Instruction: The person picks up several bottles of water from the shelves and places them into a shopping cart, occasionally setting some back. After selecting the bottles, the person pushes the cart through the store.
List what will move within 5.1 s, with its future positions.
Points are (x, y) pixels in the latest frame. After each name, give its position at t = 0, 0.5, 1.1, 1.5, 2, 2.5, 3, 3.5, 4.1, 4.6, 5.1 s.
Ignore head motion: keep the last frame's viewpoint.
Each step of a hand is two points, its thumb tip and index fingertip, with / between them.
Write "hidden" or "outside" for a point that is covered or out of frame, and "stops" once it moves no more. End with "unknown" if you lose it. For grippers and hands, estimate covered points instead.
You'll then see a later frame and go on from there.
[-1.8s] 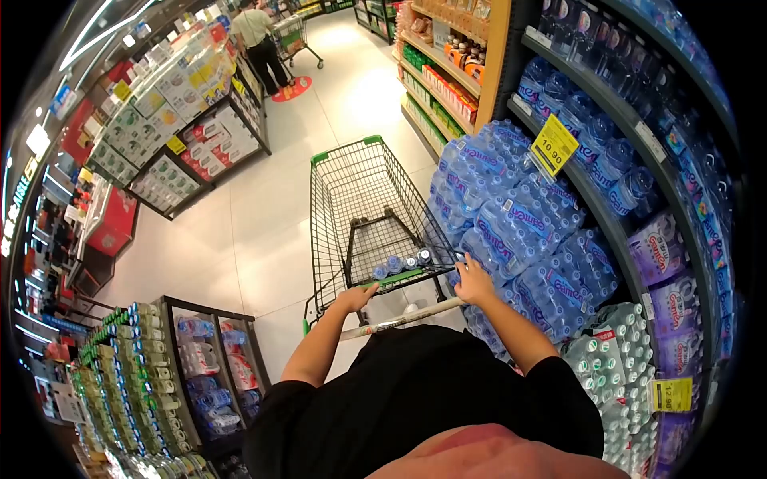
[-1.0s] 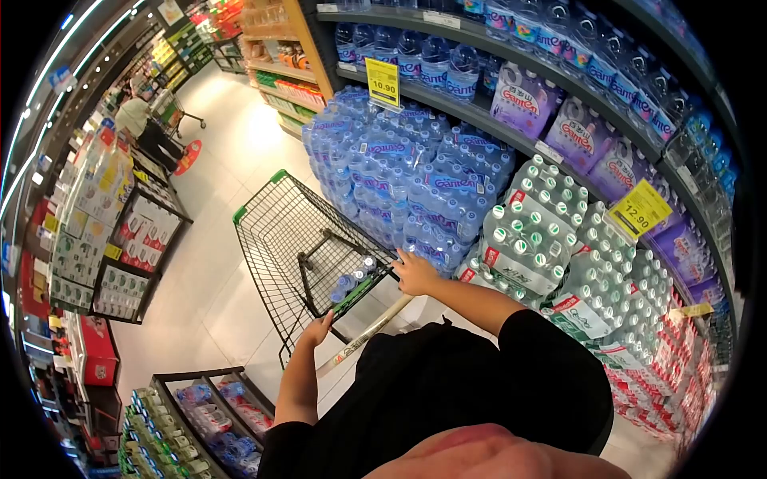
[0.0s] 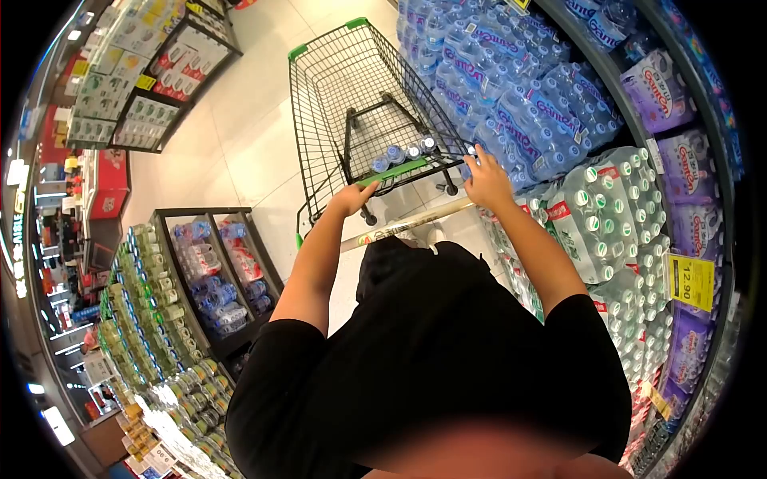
wire shopping cart with green trim: (366, 126) (362, 114) (360, 105) (358, 100) (345, 91) (335, 90) (336, 89) (337, 99) (331, 102) (329, 106) (325, 111)
left hand: (378, 183)/(366, 198) (373, 174)/(361, 190) (370, 168)/(358, 187) (366, 163)/(354, 181) (359, 154)/(347, 174) (356, 148)/(347, 166) (358, 147)/(345, 166) (356, 158)/(344, 176) (356, 164)/(348, 177) (350, 171)/(342, 183) (341, 179)/(335, 189)
right hand: (473, 179)/(470, 157) (468, 168)/(464, 146) (463, 164)/(461, 143) (459, 159)/(458, 139) (450, 152)/(448, 133) (447, 144)/(445, 127) (449, 142)/(445, 125) (448, 157)/(447, 139) (452, 158)/(454, 150) (446, 171)/(449, 166) (437, 186)/(440, 180)

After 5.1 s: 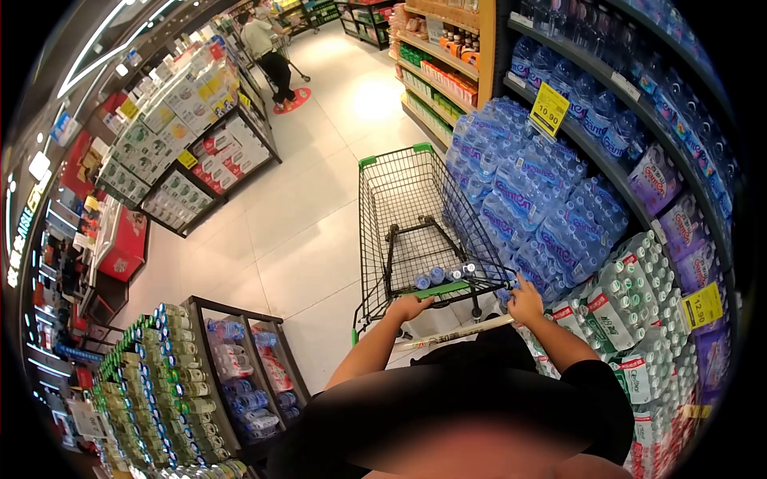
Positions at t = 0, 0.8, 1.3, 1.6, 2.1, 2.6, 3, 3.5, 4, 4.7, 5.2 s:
wire shopping cart with green trim: (417, 237) (421, 230) (429, 224) (440, 233) (435, 233) (429, 235) (442, 231) (459, 226) (464, 226) (466, 215) (453, 210)
left hand: (433, 299)/(418, 309) (435, 291)/(421, 303) (436, 292)/(420, 304) (434, 292)/(419, 305) (436, 291)/(420, 303) (435, 292)/(421, 303) (439, 294)/(425, 306) (445, 295)/(433, 309) (459, 286)/(447, 301) (464, 284)/(453, 296) (450, 269)/(441, 285)
right hand: (512, 300)/(512, 295) (514, 290)/(515, 286) (513, 290)/(516, 287) (514, 291)/(516, 288) (513, 290)/(515, 284) (515, 288)/(516, 284) (518, 291)/(520, 285) (529, 288)/(530, 281) (539, 273)/(538, 264) (539, 266)/(539, 256) (530, 252)/(529, 247)

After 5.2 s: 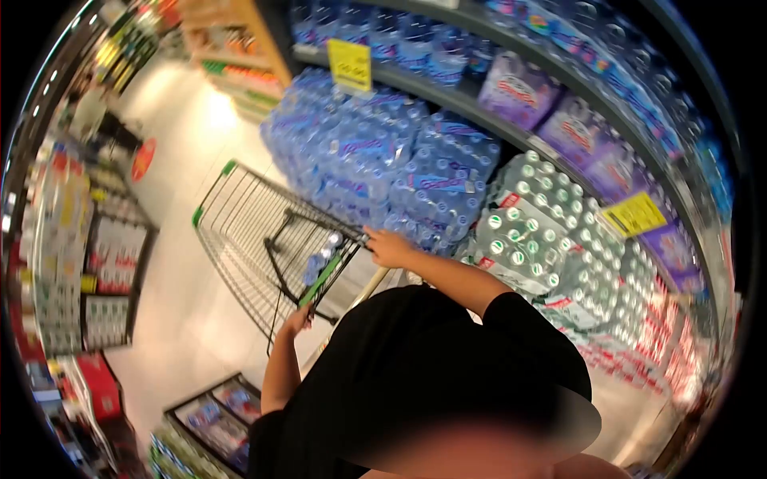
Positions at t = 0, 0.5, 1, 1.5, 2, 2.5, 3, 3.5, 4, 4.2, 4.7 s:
wire shopping cart with green trim: (278, 251) (273, 242) (278, 235) (277, 240) (282, 259) (292, 259) (284, 258) (292, 261) (291, 268) (288, 273) (280, 271)
clear water bottle with large blue cap: hidden hidden hidden hidden hidden (705, 148) (699, 165) (620, 182) (478, 274) (438, 311) (386, 329)
left hand: (310, 302)/(312, 318) (305, 298)/(302, 314) (304, 293)/(308, 310) (302, 299)/(308, 311) (319, 300)/(319, 306) (317, 309)/(320, 314) (312, 320)/(311, 319) (365, 317)/(370, 310) (385, 323)/(383, 322) (374, 334)/(373, 323) (348, 337)/(348, 323)
right hand: (375, 254)/(373, 247) (381, 260)/(384, 248) (424, 316)/(429, 322) (406, 301)/(407, 295) (661, 175)/(659, 166) (700, 128)/(711, 138) (706, 136)/(719, 143) (659, 156)/(660, 134) (489, 252)/(485, 200) (445, 295)/(435, 241) (380, 320)/(360, 287)

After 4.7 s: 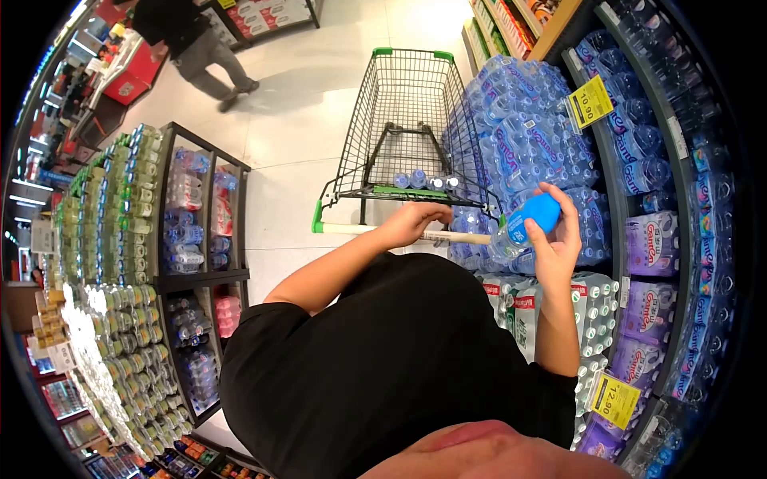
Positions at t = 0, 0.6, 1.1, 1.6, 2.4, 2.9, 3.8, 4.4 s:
clear water bottle with large blue cap: (523, 230) (477, 180) (451, 182) (459, 197) (397, 166) (381, 170) (374, 204) (374, 204)
left hand: (438, 218)/(451, 210) (457, 229)/(463, 187) (432, 214)/(443, 179) (419, 211)/(429, 162) (391, 148)/(386, 127) (389, 159)/(379, 150) (393, 190)/(384, 186) (402, 197)/(384, 196)
right hand: (527, 220)/(547, 187) (475, 148)/(497, 120) (467, 137)/(450, 135) (428, 171)/(448, 151) (483, 249)/(499, 238) (427, 379)/(428, 380) (429, 353)/(432, 351) (473, 299)/(474, 299)

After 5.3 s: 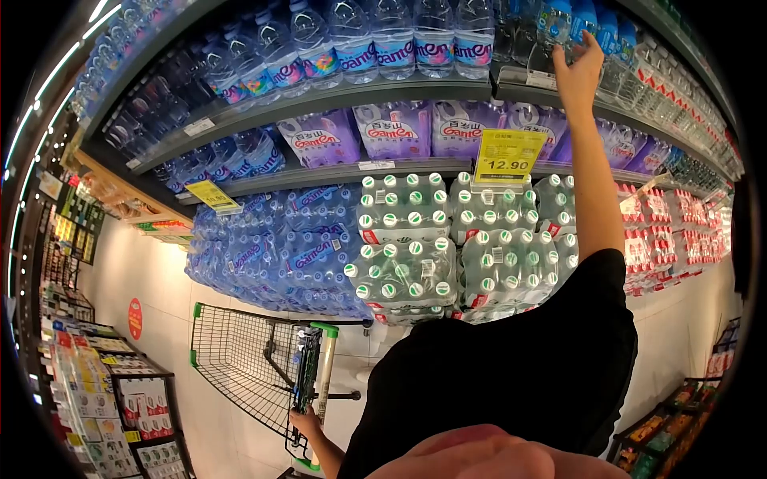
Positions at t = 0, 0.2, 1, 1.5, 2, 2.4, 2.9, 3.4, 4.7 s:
wire shopping cart with green trim: (261, 365) (266, 369) (273, 368) (276, 369) (282, 372) stops
clear water bottle with large blue cap: (580, 38) (559, 29) (542, 32) (539, 45) (370, 237) (364, 306) (362, 317) (347, 327) (296, 404)
left hand: (308, 406)/(292, 409) (320, 409)/(301, 411) (310, 420)/(310, 418) (307, 409)/(308, 415) (321, 349)/(312, 329) (352, 347)/(385, 326) (351, 361)/(386, 339) (345, 372)/(351, 344) (281, 417)/(266, 414)
right hand: (556, 44)/(584, 32) (546, 32)/(576, 21) (523, 18)/(544, 11) (511, 34)/(534, 20) (356, 282)/(330, 214) (333, 292)/(328, 269) (359, 305)/(329, 274) (336, 337)/(307, 303) (311, 409)/(286, 391)

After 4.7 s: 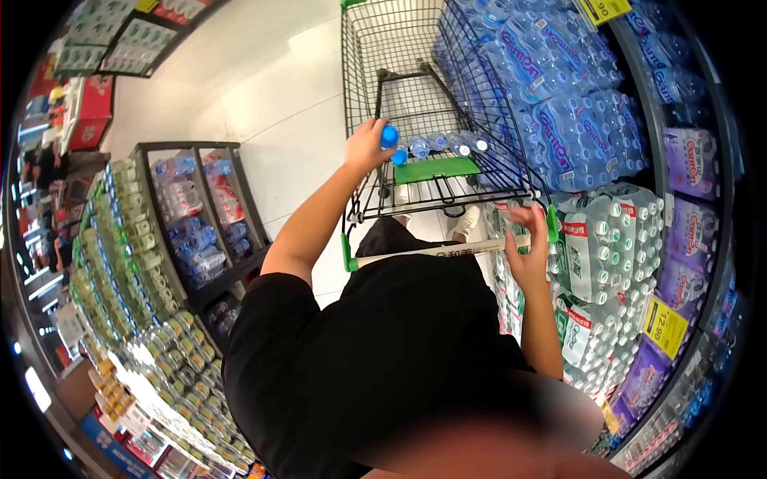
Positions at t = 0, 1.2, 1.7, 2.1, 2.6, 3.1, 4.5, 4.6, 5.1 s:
wire shopping cart with green trim: (425, 102) (424, 96) (443, 105) (463, 117) (480, 150) (469, 177) (416, 161) (405, 146) (358, 77)
clear water bottle with large blue cap: (387, 140) (374, 159) stops
left hand: (393, 148)/(386, 124) (388, 172)/(384, 171) (411, 173)/(397, 174) (409, 177)/(399, 179) (425, 201)/(412, 220) (434, 223)/(415, 236) (425, 234)/(407, 234) (415, 220)/(398, 221) (374, 151)/(363, 156)
right hand: (508, 234)/(533, 201) (485, 262)/(488, 249) (527, 232)/(535, 214) (521, 255)/(526, 242) (527, 281)/(531, 269) (521, 303)/(528, 291) (518, 270)/(517, 261) (512, 256)/(512, 248) (484, 176)/(484, 167)

